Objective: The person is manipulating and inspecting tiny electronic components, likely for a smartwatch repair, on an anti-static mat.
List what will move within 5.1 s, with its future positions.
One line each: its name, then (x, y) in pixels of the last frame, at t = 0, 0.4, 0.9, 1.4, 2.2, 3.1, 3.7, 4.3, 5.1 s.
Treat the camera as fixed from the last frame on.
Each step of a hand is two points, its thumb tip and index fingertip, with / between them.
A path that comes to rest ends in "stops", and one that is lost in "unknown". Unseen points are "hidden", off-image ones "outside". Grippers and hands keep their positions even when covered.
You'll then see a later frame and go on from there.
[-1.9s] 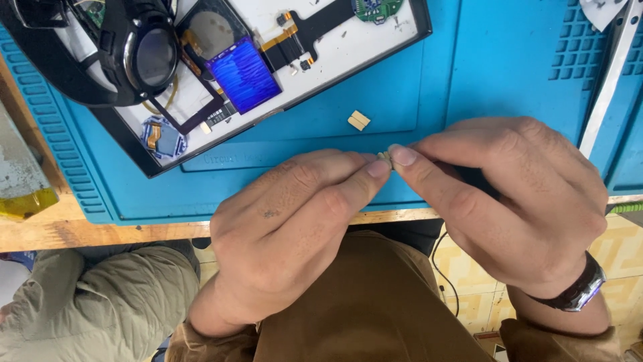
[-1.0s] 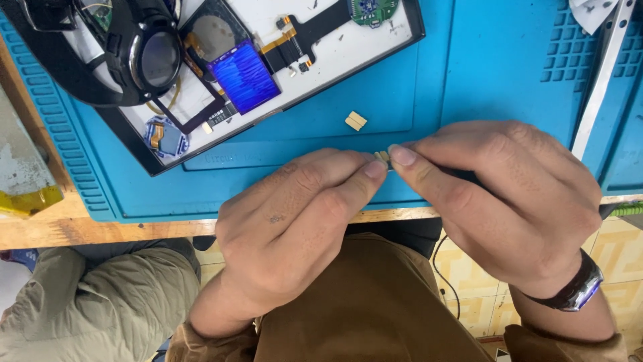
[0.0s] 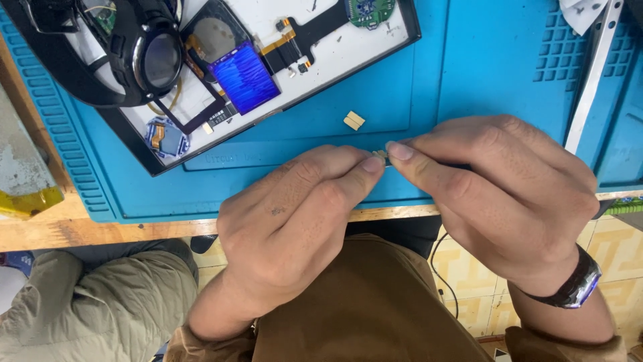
left hand: (359, 157)/(379, 162) (358, 161)/(378, 164) (348, 157)/(377, 167) (347, 158)/(380, 168) (348, 163)/(377, 175) (352, 162)/(383, 181) (347, 160)/(385, 178) (356, 168)/(380, 188) (352, 175)/(395, 187)
right hand: (401, 146)/(397, 157) (398, 146)/(400, 161) (397, 150)/(400, 161) (398, 153)/(402, 161) (395, 156)/(399, 164) (406, 169)/(397, 161) (415, 170)/(401, 163) (410, 171)/(398, 166) (427, 193)/(407, 172)

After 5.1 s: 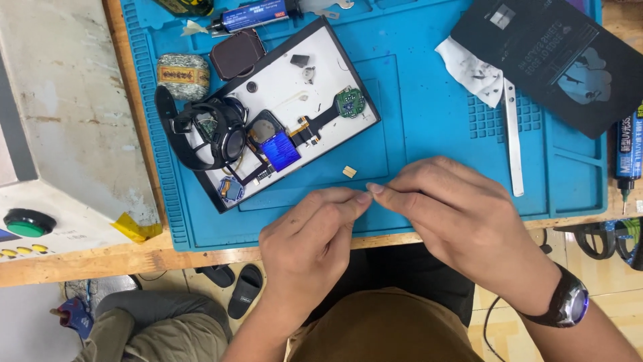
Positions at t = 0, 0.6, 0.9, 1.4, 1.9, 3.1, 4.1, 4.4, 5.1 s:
left hand: (343, 199)/(369, 203) (346, 199)/(364, 207) (349, 202)/(365, 207) (351, 196)/(364, 206) (357, 204)/(369, 198) (349, 189)/(360, 200) (360, 188)/(361, 196) (361, 189)/(362, 197) (355, 190)/(363, 199)
right hand: (391, 206)/(375, 193) (388, 204)/(373, 192) (387, 207)/(373, 194) (390, 203)/(373, 186) (387, 206)/(374, 192) (387, 192)/(370, 182) (402, 194)/(392, 181) (400, 190)/(394, 185) (399, 192)/(380, 180)

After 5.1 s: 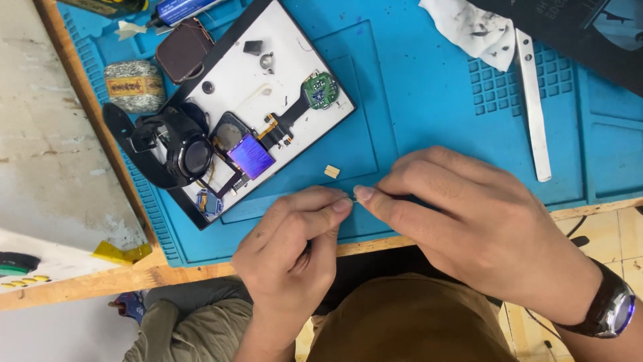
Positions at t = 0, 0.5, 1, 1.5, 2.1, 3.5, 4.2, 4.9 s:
single-edge razor blade: (355, 200) (353, 200) (356, 200) (360, 200) hidden hidden (378, 200) (369, 204)
left hand: (337, 205)/(345, 217) (339, 205)/(346, 219) (338, 201)/(348, 214) (341, 204)/(350, 212) (347, 199)/(351, 211) (344, 201)/(351, 215) stops
right hand: (389, 204)/(364, 192) (385, 202)/(365, 193) (380, 199)/(365, 195) (384, 205)/(376, 196) (387, 205)/(393, 207) (388, 200)/(370, 195) (394, 197)/(413, 208) (379, 203)/(409, 218)

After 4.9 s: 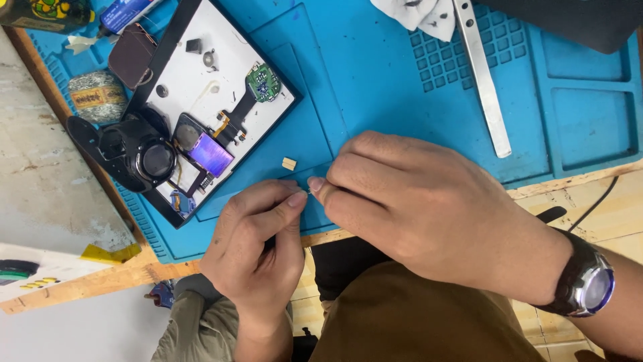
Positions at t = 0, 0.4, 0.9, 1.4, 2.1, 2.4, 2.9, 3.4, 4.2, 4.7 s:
single-edge razor blade: (308, 194) hidden hidden hidden (308, 191) (307, 191) hidden hidden hidden (303, 207)
left hand: (296, 195)/(300, 205) (301, 195)/(298, 206) (292, 190)/(299, 207) (293, 194)/(299, 204) (291, 196)/(300, 208) (287, 198)/(296, 210) (289, 205)/(299, 223) (293, 211)/(300, 225) (291, 202)/(300, 225) (305, 221)/(294, 236)
right hand: (317, 193)/(351, 205) (340, 185)/(312, 171) (334, 188)/(305, 170) (336, 185)/(305, 171) (329, 190)/(335, 191) (325, 186)/(336, 192) (325, 190)/(313, 186) (324, 194)/(326, 197) (329, 198)/(320, 190) (335, 208)/(315, 195)

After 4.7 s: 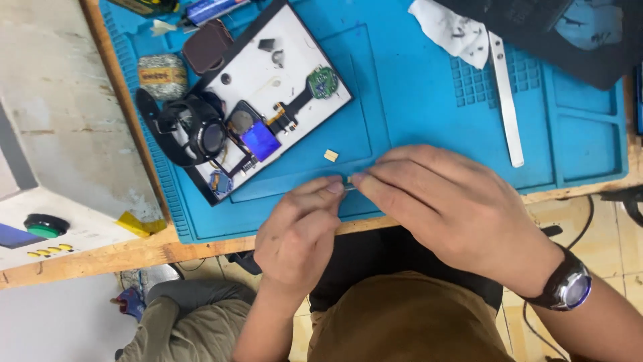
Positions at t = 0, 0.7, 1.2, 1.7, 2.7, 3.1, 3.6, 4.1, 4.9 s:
tiny gold flex connector strip: (349, 180) (329, 175) (336, 182) (344, 188) hidden hidden hidden hidden hidden
left hand: (343, 204)/(334, 214) (319, 200)/(323, 198) (313, 188)/(321, 179) (316, 188)/(332, 177) (329, 193)/(335, 208) (321, 191)/(333, 213) (333, 191)/(334, 214) (332, 195)/(331, 223) (331, 198)/(335, 237)
right hand: (378, 190)/(362, 178) (363, 212)/(355, 189) (350, 165)/(352, 173) (355, 166)/(360, 177) (362, 156)/(379, 184) (369, 158)/(392, 192) (358, 170)/(399, 201) (365, 178)/(360, 182) (358, 180)/(392, 198)

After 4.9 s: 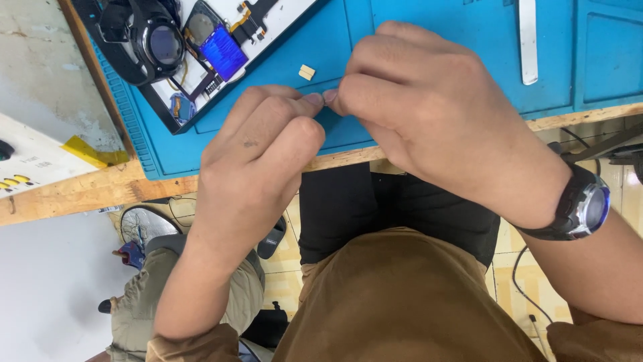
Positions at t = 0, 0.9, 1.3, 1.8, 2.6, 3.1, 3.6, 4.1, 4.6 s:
single-edge razor blade: hidden hidden hidden (329, 97) (324, 104) (336, 101) (373, 87) (400, 19) (400, 19)
tiny gold flex connector strip: hidden hidden hidden (322, 100) (311, 86) (306, 81) (300, 75) (299, 111) (335, 234)
left hand: (297, 106)/(299, 149) (308, 104)/(291, 145) (297, 106)/(295, 142) (297, 101)/(294, 133) (284, 112)/(271, 105) (296, 93)/(278, 61) (296, 76)/(285, 38) (284, 120)/(289, 110) (300, 267)/(317, 257)
right hand: (333, 88)/(371, 110) (327, 84)/(371, 113) (332, 86)/(361, 112) (340, 85)/(356, 101) (336, 109)/(326, 95) (336, 98)/(327, 85) (366, 64)/(371, 52) (392, 53)/(385, 43) (350, 226)/(332, 211)

